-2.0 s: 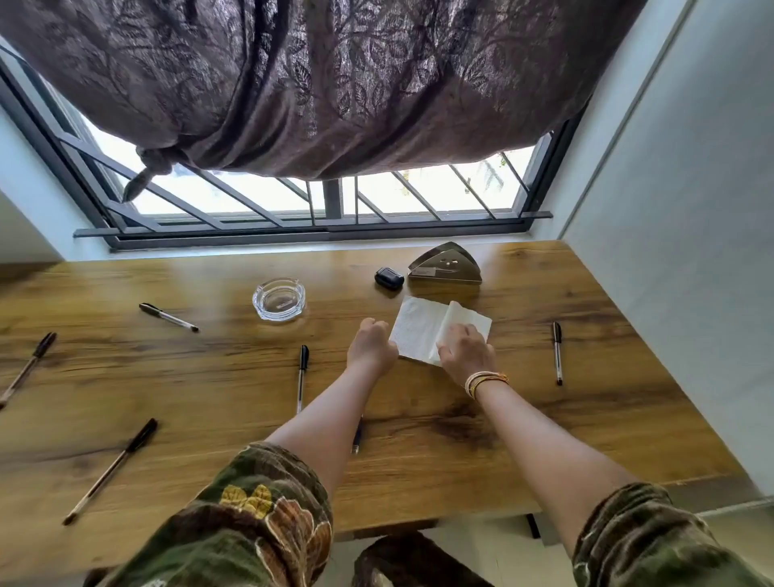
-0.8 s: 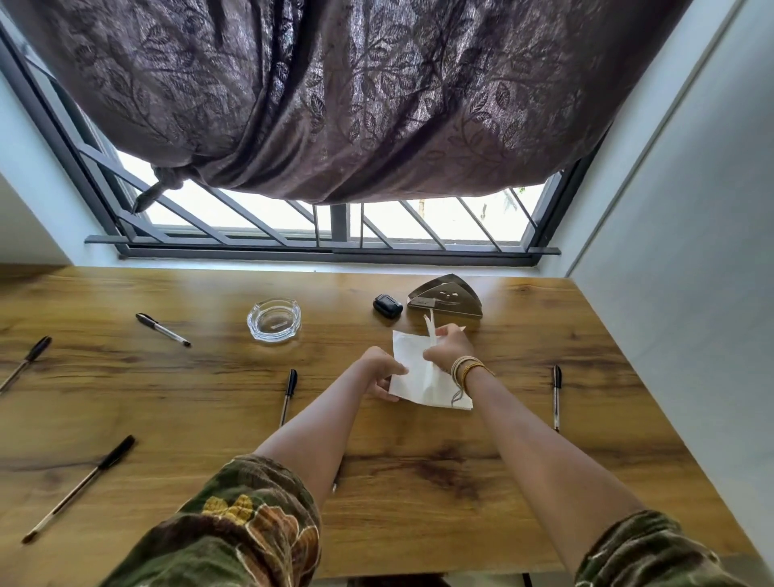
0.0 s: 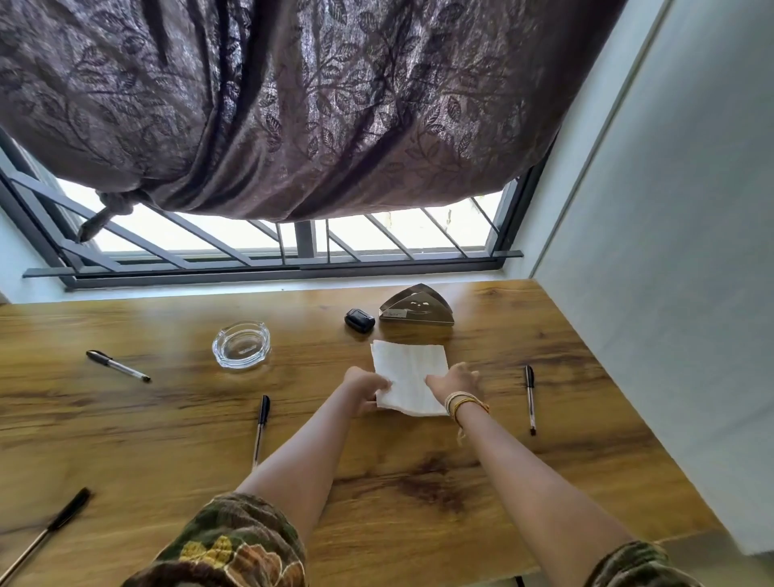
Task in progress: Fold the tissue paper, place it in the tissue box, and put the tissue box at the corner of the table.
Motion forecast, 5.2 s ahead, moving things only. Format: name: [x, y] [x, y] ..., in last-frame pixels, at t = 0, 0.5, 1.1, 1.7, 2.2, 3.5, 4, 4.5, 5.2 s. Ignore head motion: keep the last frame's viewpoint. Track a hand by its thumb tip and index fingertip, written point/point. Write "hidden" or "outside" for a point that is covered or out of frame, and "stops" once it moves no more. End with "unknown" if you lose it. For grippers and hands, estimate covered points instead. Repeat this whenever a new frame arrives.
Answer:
white tissue paper: [410, 376] [401, 362] [397, 358] [407, 358] [402, 369] [440, 305] [420, 273] [417, 289] [423, 298]
left hand: [392, 391]/[378, 385] [398, 376]/[394, 363] [401, 370]/[401, 359] [395, 351]/[392, 344] [384, 359]/[395, 359] [424, 309]/[411, 309] [401, 279]/[388, 276] [392, 299]/[387, 299] [393, 313]/[390, 300]
right hand: [427, 378]/[459, 372] [432, 360]/[444, 382] [432, 345]/[421, 371] [426, 363]/[432, 349] [408, 353]/[399, 344] [463, 308]/[453, 297] [448, 273]/[441, 266] [443, 291]/[439, 288] [449, 312]/[443, 291]

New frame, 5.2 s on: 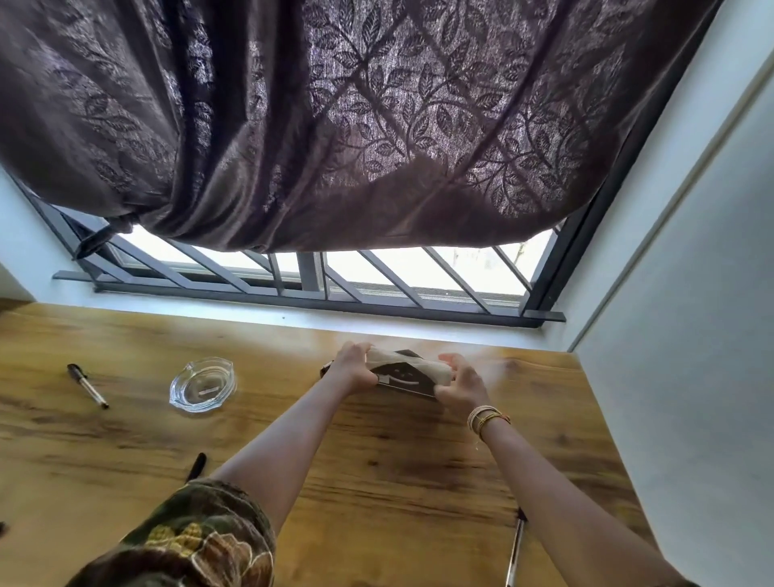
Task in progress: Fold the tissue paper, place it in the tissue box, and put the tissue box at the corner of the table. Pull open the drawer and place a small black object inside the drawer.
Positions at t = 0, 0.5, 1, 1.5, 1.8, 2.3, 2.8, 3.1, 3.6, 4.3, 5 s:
white tissue paper: [412, 364] [413, 357] [393, 367] [272, 416] [122, 454] outside outside outside outside outside outside
metal smiley tissue holder: [404, 376] [406, 369] [384, 389] [253, 451] [83, 496] outside outside outside outside outside outside
left hand: [371, 377]/[375, 359] [385, 366]/[378, 360] [367, 376]/[356, 389] [222, 444]/[225, 443] [61, 495]/[68, 492] outside outside outside outside outside outside
right hand: [439, 389]/[441, 359] [428, 386]/[438, 374] [416, 395]/[423, 393] [293, 443]/[299, 435] [156, 479]/[163, 468] outside outside outside outside outside outside

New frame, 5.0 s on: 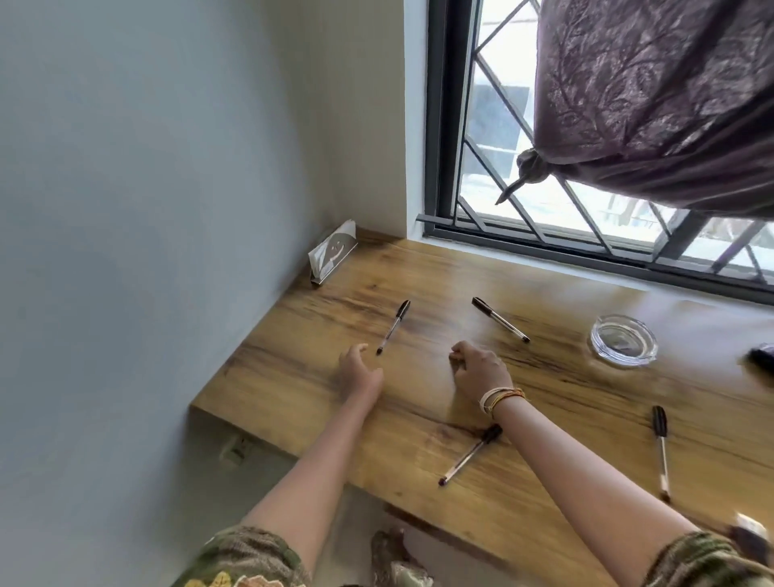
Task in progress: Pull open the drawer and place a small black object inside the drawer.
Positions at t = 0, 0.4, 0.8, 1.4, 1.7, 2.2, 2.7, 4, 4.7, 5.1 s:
left hand: [379, 371]/[367, 348] [409, 452]/[401, 416] [433, 503]/[416, 456] outside/[615, 578] outside outside outside outside outside outside
right hand: [458, 361]/[453, 352] [537, 442]/[520, 423] [561, 524]/[565, 476] outside outside outside outside outside outside outside

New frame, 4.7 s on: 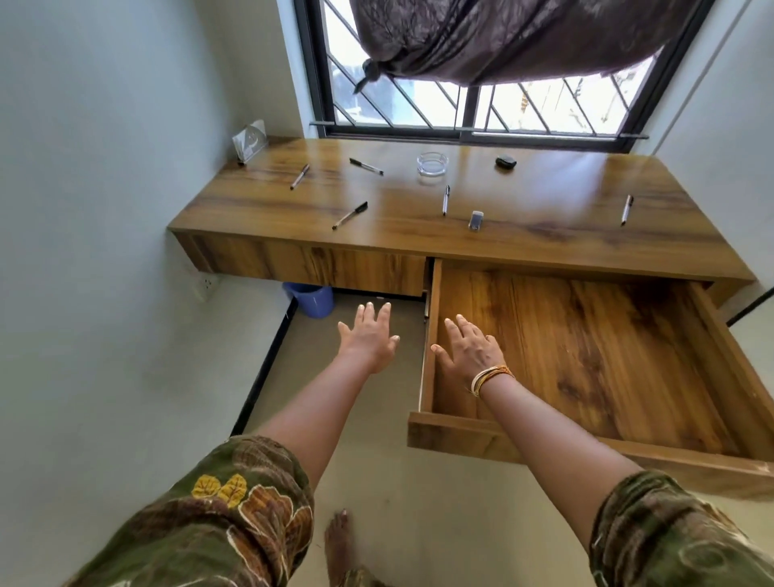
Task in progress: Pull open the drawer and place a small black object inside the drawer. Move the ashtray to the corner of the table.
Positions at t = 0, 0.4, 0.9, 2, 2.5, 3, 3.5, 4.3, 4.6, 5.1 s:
small black lighter with silver ends: [476, 220] [476, 220] [476, 217] [469, 273] [465, 309] [462, 310] [462, 310] [462, 310] [462, 310] hidden
clear glass ashtray: [432, 163] [432, 163] [432, 163] [432, 163] [432, 163] [432, 163] [432, 163] [433, 161] [434, 164] [369, 144]
left hand: [393, 331]/[382, 297] [358, 276]/[353, 249] [412, 248]/[410, 228] [411, 277]/[417, 244] [405, 280]/[416, 244] [391, 283]/[411, 246] [367, 242]/[377, 219] [400, 195]/[403, 179] [401, 198]/[405, 181] [349, 159]/[354, 159]
right hand: [433, 341]/[447, 314] [383, 272]/[401, 257] [453, 220]/[475, 213] [462, 283]/[479, 274] [459, 312]/[478, 306] [470, 303]/[479, 305] [404, 255]/[416, 242] [434, 166]/[445, 173] [439, 166]/[443, 173] [373, 144]/[380, 146]

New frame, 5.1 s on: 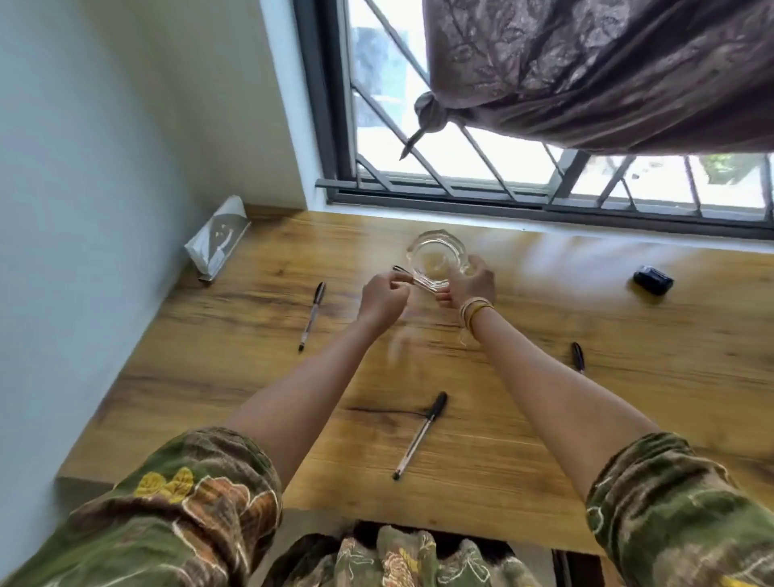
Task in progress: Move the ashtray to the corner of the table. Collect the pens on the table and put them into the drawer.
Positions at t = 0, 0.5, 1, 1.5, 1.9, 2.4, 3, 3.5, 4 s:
clear glass ashtray: [437, 258] [304, 242] [289, 238] stops
clear pen with black cap: [312, 316] [312, 316] [312, 316] [312, 316] [319, 307] [332, 310] [354, 306] [352, 301] [345, 323]
clear pen with black cap: [415, 280] [415, 280] [415, 280] [415, 280] [415, 280] [415, 280] [428, 285] [363, 299] [356, 321]
left hand: [405, 291]/[411, 284] [259, 302]/[261, 289] [260, 298]/[258, 280] [267, 303]/[264, 283] [326, 310]/[306, 299] [333, 306]/[334, 316] [359, 310]/[356, 308] [360, 304]/[355, 303] [357, 322]/[353, 322]
right hand: [447, 260]/[455, 257] [317, 245]/[334, 232] [301, 238]/[317, 229] [334, 243]/[342, 251] [359, 294]/[357, 294] [368, 309]/[362, 304] [432, 289]/[437, 288] [361, 311]/[365, 306] [353, 337]/[355, 330]

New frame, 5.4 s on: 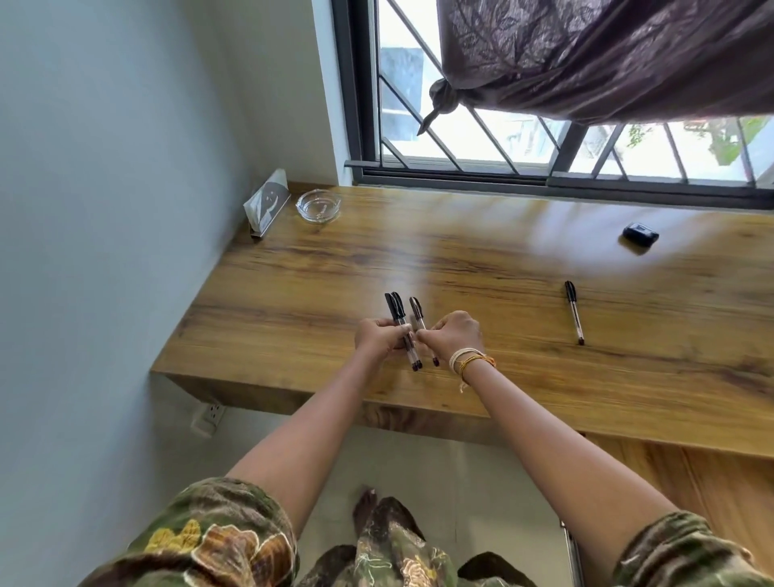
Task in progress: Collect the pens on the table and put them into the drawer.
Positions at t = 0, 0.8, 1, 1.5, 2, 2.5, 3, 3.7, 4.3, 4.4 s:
clear pen with black cap: [400, 330] [417, 284] [428, 279] [459, 275] [469, 279] [470, 277] [465, 270] [556, 253] [616, 262] [617, 257]
clear pen with black cap: [408, 329] [423, 282] [433, 279] [465, 273] [476, 277] [478, 275] [473, 269] [566, 253] [627, 262] [627, 258]
clear pen with black cap: [424, 330] [431, 284] [440, 280] [470, 275] [481, 280] [484, 278] [480, 272] [569, 257] [628, 268] [628, 263]
clear pen with black cap: [574, 312] [574, 312] [574, 312] [574, 312] [560, 296] [491, 277] [486, 272] [578, 258] [639, 269] [638, 265]
left hand: [412, 330]/[405, 329] [426, 281]/[422, 280] [439, 277]/[437, 277] [471, 270]/[471, 272] [482, 272]/[479, 277] [486, 272]/[485, 274] [482, 265]/[479, 268] [581, 251]/[570, 254] [640, 261]/[628, 263] [641, 257]/[630, 260]
right hand: [416, 331]/[429, 341] [423, 285]/[432, 291] [432, 284]/[442, 287] [539, 296]/[541, 288] [572, 310]/[578, 306] [485, 275]/[489, 278] [477, 267]/[484, 269] [615, 259]/[609, 263] [737, 306]/[766, 307] [746, 310]/outside

